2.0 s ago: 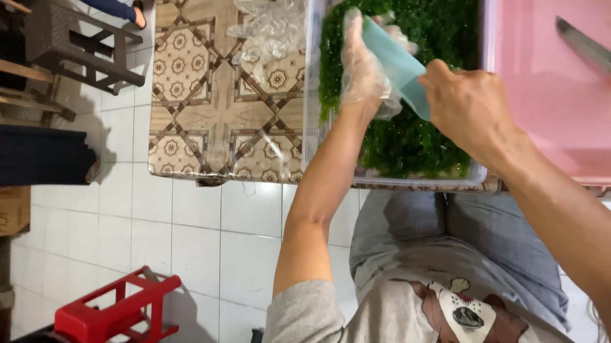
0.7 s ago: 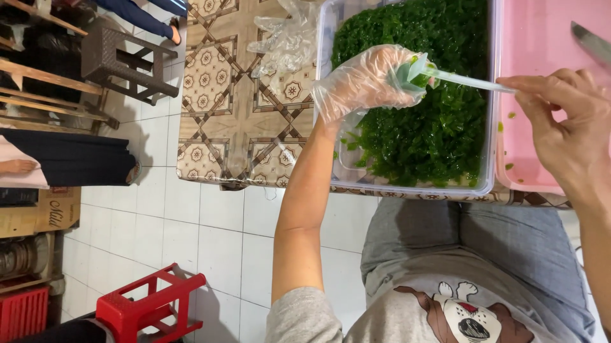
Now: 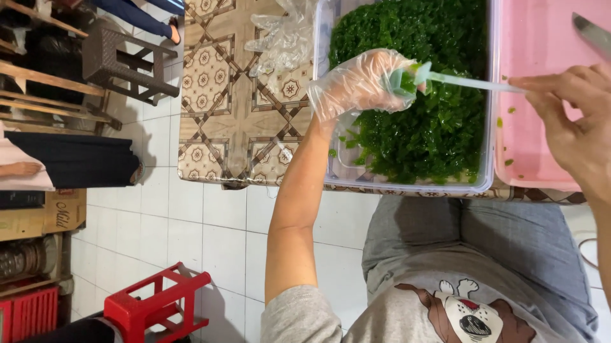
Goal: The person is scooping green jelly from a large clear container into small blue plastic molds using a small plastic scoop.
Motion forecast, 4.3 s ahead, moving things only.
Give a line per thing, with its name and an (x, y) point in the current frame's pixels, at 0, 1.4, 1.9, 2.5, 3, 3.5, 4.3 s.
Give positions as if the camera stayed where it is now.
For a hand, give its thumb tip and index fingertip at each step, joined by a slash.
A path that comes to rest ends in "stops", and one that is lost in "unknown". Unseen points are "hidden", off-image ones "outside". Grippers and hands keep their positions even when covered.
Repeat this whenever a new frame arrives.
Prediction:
light blue plastic mold: (403, 81) (406, 81) (403, 81) (402, 82) (408, 81) (402, 69) (370, 92)
thin translucent plastic plunger: (470, 83) (459, 87) (457, 85) (474, 81) (456, 82) (466, 68) (462, 70)
left hand: (410, 100)/(423, 94) (420, 98)/(431, 89) (418, 100)/(429, 89) (414, 97)/(423, 82) (427, 99)/(436, 83) (424, 87)/(433, 67) (323, 131)/(356, 100)
right hand: (527, 91)/(516, 79) (519, 90)/(508, 85) (518, 87)/(507, 83) (532, 83)/(523, 78) (514, 83)/(508, 79) (527, 74)/(518, 68) (365, 78)/(360, 65)

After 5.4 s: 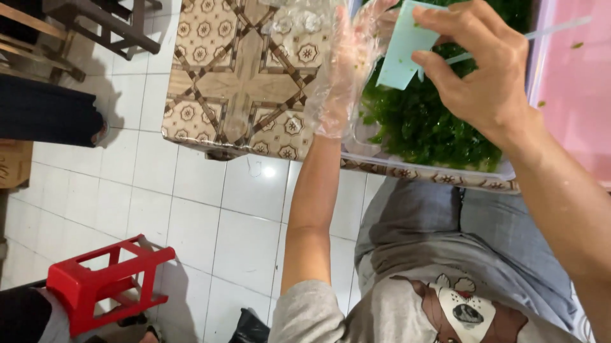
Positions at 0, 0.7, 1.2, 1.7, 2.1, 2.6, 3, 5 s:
light blue plastic mold: (409, 43) (497, 17) outside (605, 20) stops
thin translucent plastic plunger: (527, 37) (527, 37) (527, 37) (527, 37) (525, 33) (532, 46) (595, 22) outside
left hand: (337, 11)/outside (347, 8)/outside outside (350, 3)/outside (336, 7)/outside (351, 11)/outside outside (434, 12)/(449, 11)
right hand: (416, 51)/(426, 17) outside outside (533, 42)/(533, 22) (595, 58)/(568, 69) (596, 67)/(561, 67) outside (465, 30)/(457, 25)

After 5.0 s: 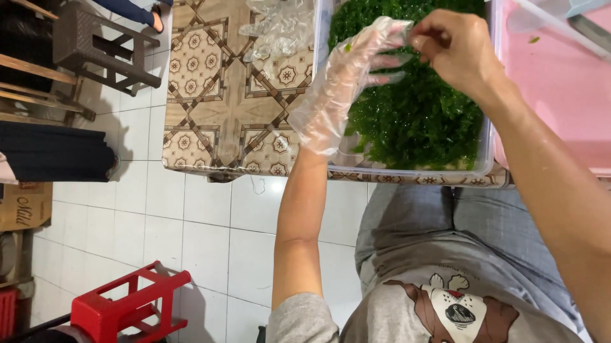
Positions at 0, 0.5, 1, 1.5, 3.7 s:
left hand: (380, 30)/(402, 23) (366, 52)/(405, 24) (377, 56)/(406, 31) (369, 41)/(388, 7) (391, 129)/(414, 95)
right hand: (422, 37)/(414, 34) (428, 14)/(426, 17) unknown

